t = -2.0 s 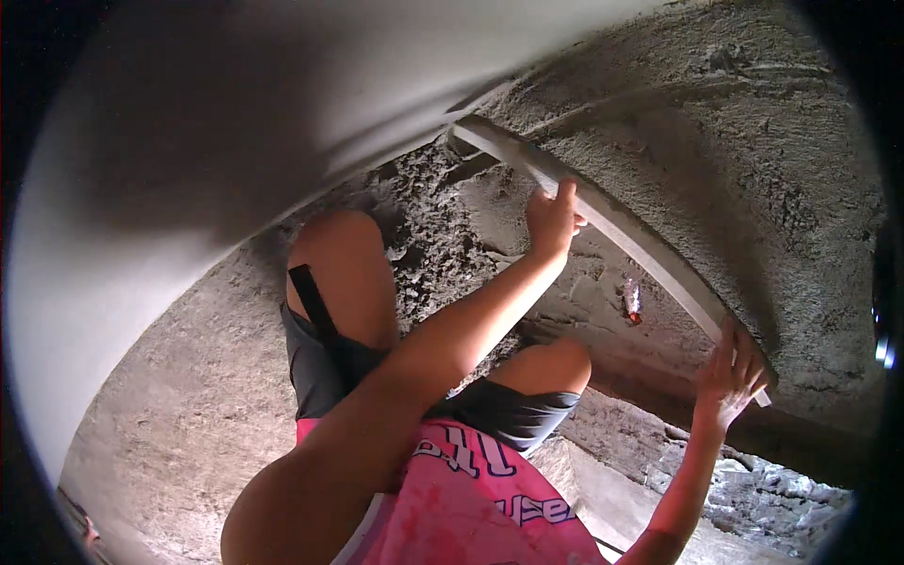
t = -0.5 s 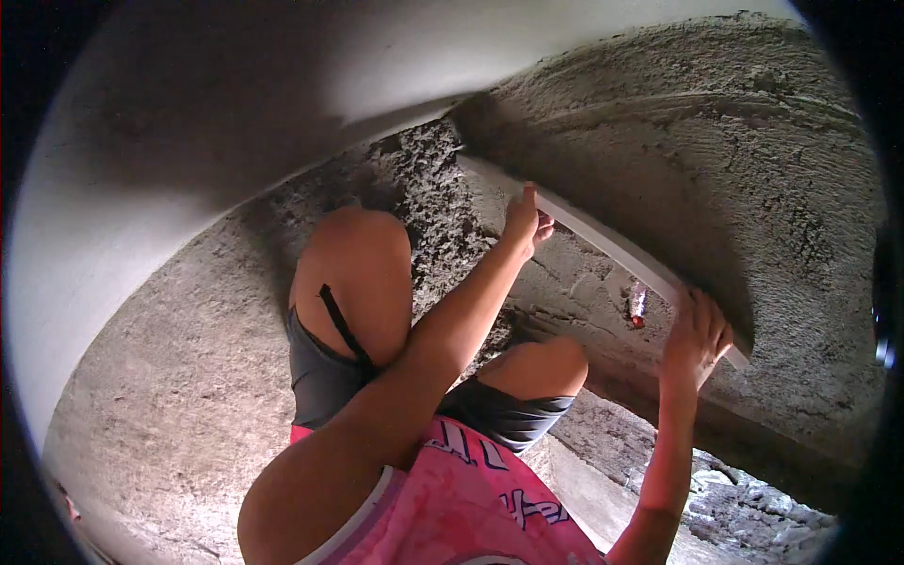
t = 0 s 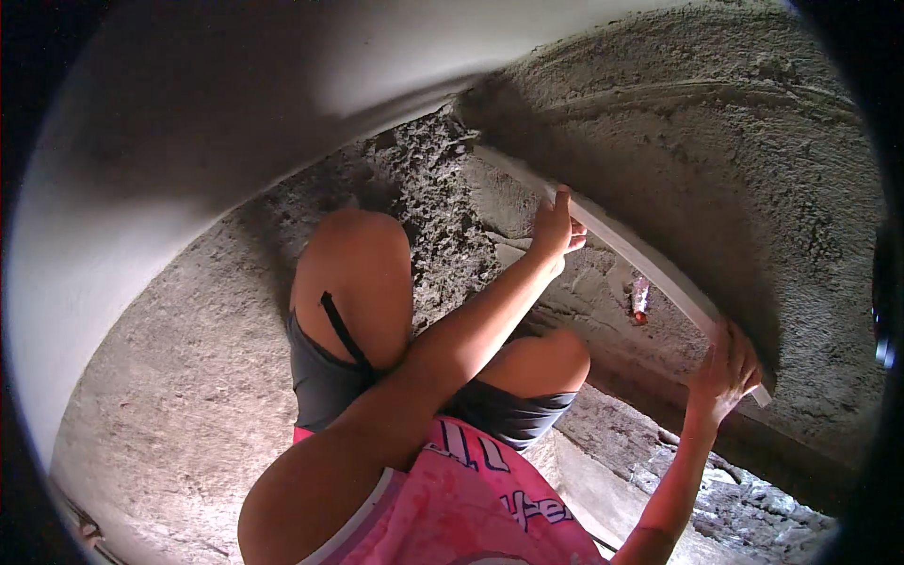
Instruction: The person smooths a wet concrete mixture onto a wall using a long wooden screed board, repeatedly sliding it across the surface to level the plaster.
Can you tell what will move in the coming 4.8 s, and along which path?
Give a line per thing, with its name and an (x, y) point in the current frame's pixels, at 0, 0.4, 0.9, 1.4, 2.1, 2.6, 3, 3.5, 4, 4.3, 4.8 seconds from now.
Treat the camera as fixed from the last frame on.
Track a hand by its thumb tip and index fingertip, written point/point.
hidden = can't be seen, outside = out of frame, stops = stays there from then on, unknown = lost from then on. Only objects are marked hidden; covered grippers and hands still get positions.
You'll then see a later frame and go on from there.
long gray screed board: (624, 243) (644, 255) (625, 248) (595, 252) (604, 247) (594, 226) (593, 210) (625, 220) (598, 213) (578, 199) (606, 205)
left hand: (565, 189)/(571, 209) (596, 201)/(597, 222) (558, 198)/(564, 212) (529, 207)/(542, 226) (539, 199)/(550, 219) (521, 177)/(535, 195) (518, 160)/(531, 178) (557, 162)/(567, 185) (523, 160)/(535, 177) (505, 154)/(519, 170) (536, 146)/(546, 163)
right hand: (719, 346)/(728, 323) (738, 375)/(748, 355) (724, 354)/(732, 331) (688, 324)/(689, 295) (698, 332)/(704, 306) (693, 309)/(696, 281) (684, 294)/(685, 262) (722, 327)/(729, 304) (694, 300)/(699, 273) (659, 275)/(665, 244) (698, 301)/(701, 276)

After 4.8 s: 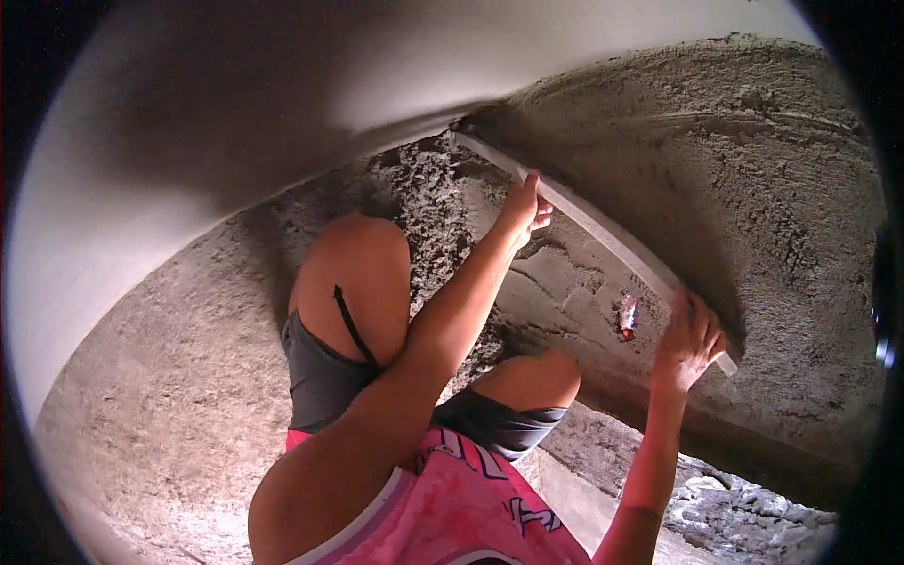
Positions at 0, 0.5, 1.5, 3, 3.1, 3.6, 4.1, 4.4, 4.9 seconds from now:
long gray screed board: (599, 229) (622, 244) (602, 224) (634, 228) (646, 230) (722, 242) (803, 260) (834, 283) (651, 346)
left hand: (535, 173)/(543, 189) (568, 191)/(572, 204) (532, 167)/(540, 182) (566, 165)/(570, 182) (580, 164)/(582, 181) (655, 166)/(655, 186) (733, 167)/(735, 193) (780, 198)/(771, 220) (583, 305)/(558, 318)
right hand: (683, 316)/(686, 292) (713, 357)/(722, 334) (684, 314)/(688, 286) (716, 330)/(726, 306) (726, 338)/(739, 313) (786, 363)/(800, 341) (842, 385)/(854, 361) unknown

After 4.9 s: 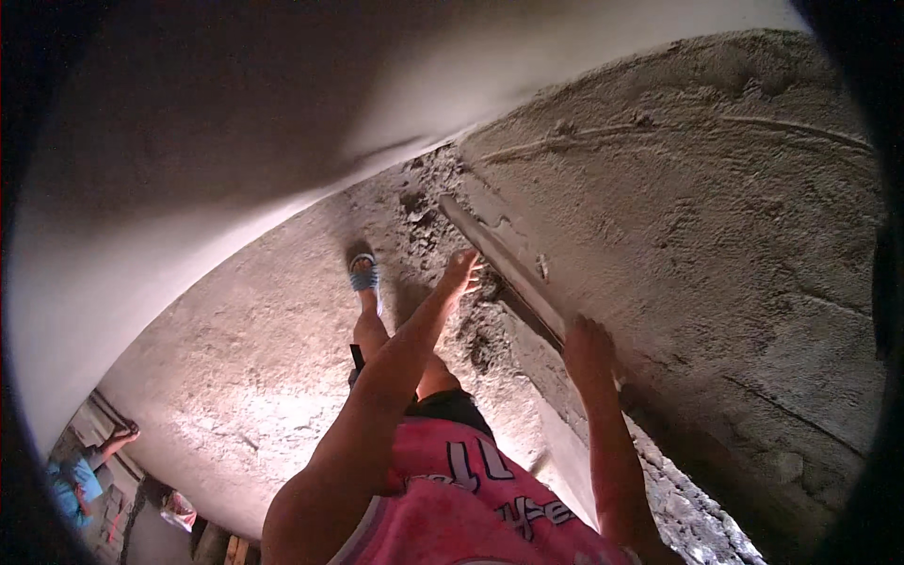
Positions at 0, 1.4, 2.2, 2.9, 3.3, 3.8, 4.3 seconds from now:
long gray screed board: (514, 274) (478, 291) (493, 290) (474, 345) (491, 293) (501, 253) (513, 252)
left hand: (474, 249)/(476, 257) (414, 319)/(414, 314) (415, 311)/(416, 307) (443, 254)/(436, 260) (529, 274)/(512, 262) (535, 243)/(515, 218) (543, 247)/(531, 221)
right hand: (573, 336)/(580, 324) (488, 300)/(506, 302) (494, 315)/(494, 327) (501, 422)/(488, 417) (472, 333)/(464, 331) (482, 275)/(478, 267) (492, 271)/(489, 262)

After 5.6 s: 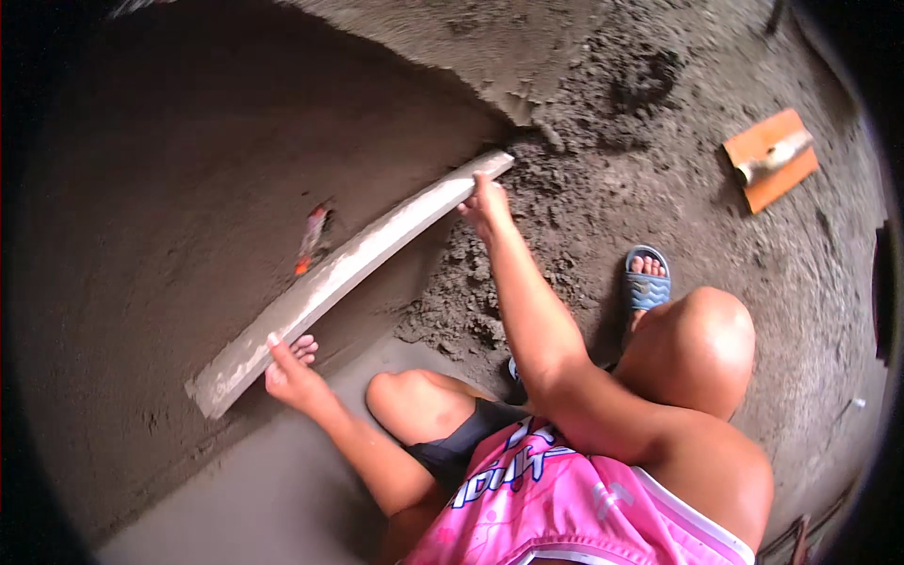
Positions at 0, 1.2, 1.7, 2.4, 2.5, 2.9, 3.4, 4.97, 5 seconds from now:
long gray screed board: (356, 258) (331, 231) (371, 249) (363, 234) (359, 230) (334, 229) (297, 231) stops
left hand: (269, 337)/(298, 338) (195, 372)/(217, 363) (271, 320)/(302, 330) (271, 301)/(304, 315) (266, 303)/(299, 314) (218, 323)/(243, 325) (161, 359)/(175, 357) (159, 339)/(180, 334) (152, 357)/(173, 349)
right hand: (479, 172)/(468, 181) (445, 143)/(442, 155) (478, 179)/(469, 186) (481, 156)/(472, 165) (477, 153)/(469, 162) (460, 148)/(452, 158) (423, 139)/(430, 153) (434, 152)/(431, 162) (423, 160)/(422, 171)

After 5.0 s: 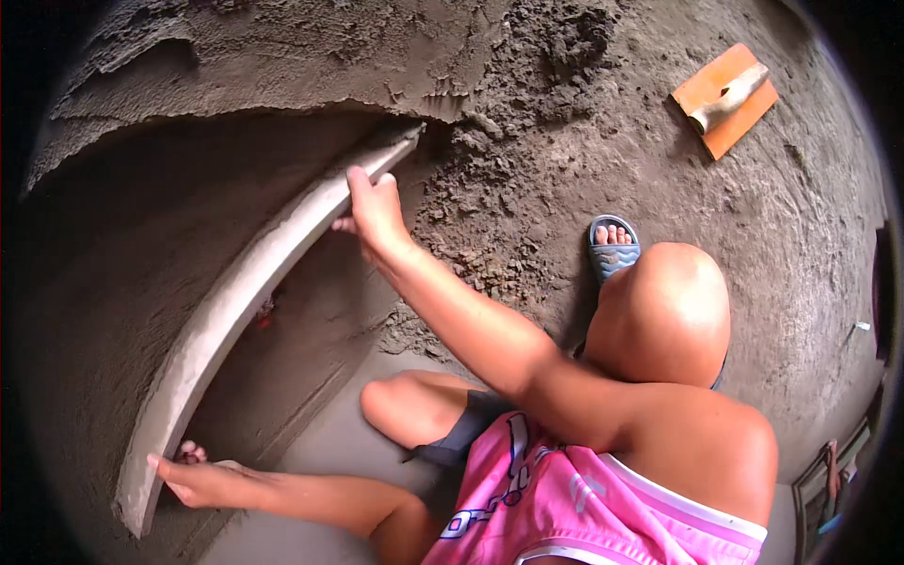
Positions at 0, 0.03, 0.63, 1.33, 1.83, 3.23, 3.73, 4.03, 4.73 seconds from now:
long gray screed board: (243, 290) (243, 293) (296, 269) (296, 293) (302, 292) (303, 334) (295, 326) (295, 351) (338, 374)
left hand: (147, 443)/(164, 427) (147, 461)/(163, 442) (220, 349)/(262, 367) (209, 391)/(246, 403) (229, 364)/(264, 381) (226, 403)/(256, 411) (242, 389)/(267, 398) (239, 408)/(265, 422) (299, 409)/(301, 416)
right hand: (365, 163)/(365, 172) (355, 175)/(357, 184) (415, 156)/(409, 165) (403, 188)/(399, 193) (411, 185)/(405, 189) (392, 244)/(388, 251) (403, 209)/(400, 216) (392, 252)/(386, 267) (444, 300)/(458, 302)

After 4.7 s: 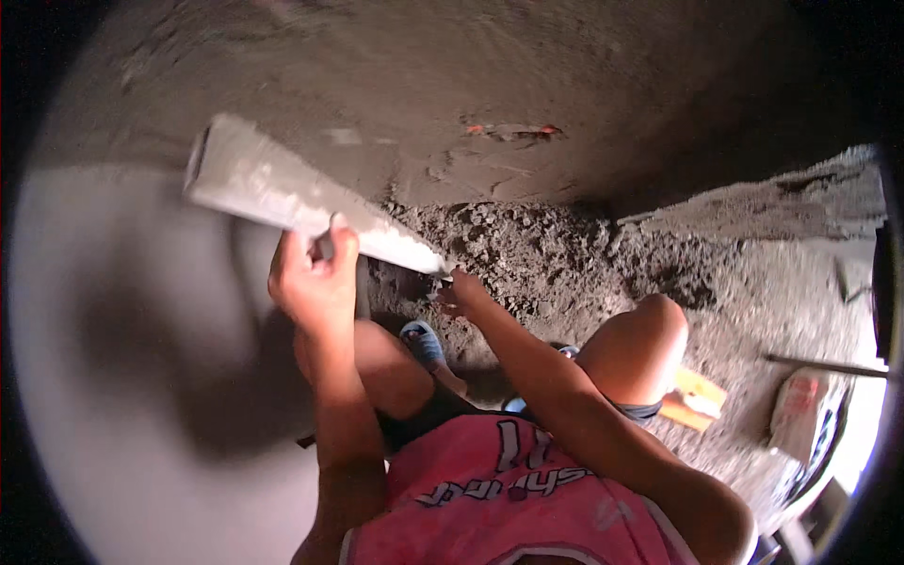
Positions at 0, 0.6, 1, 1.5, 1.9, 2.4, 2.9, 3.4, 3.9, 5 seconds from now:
long gray screed board: (346, 219) (514, 229) (553, 200) (520, 169) (505, 151) (491, 144) (424, 128) (494, 141) (465, 138) (453, 222)
left hand: (336, 224)/(324, 228) (432, 290)/(467, 311) (484, 289)/(517, 290) (455, 225)/(480, 214) (464, 202)/(483, 193) (456, 186)/(475, 177) (400, 169)/(428, 158) (470, 187)/(489, 177) (441, 180)/(460, 170) (408, 227)/(423, 222)
right hand: (450, 268)/(448, 278) (472, 268)/(492, 259) (503, 255)/(521, 243) (499, 174)/(522, 203) (487, 148)/(510, 172) (469, 134)/(489, 154) (444, 56)/(473, 88) (456, 137)/(485, 157) (444, 113)/(470, 135) (506, 226)/(503, 228)

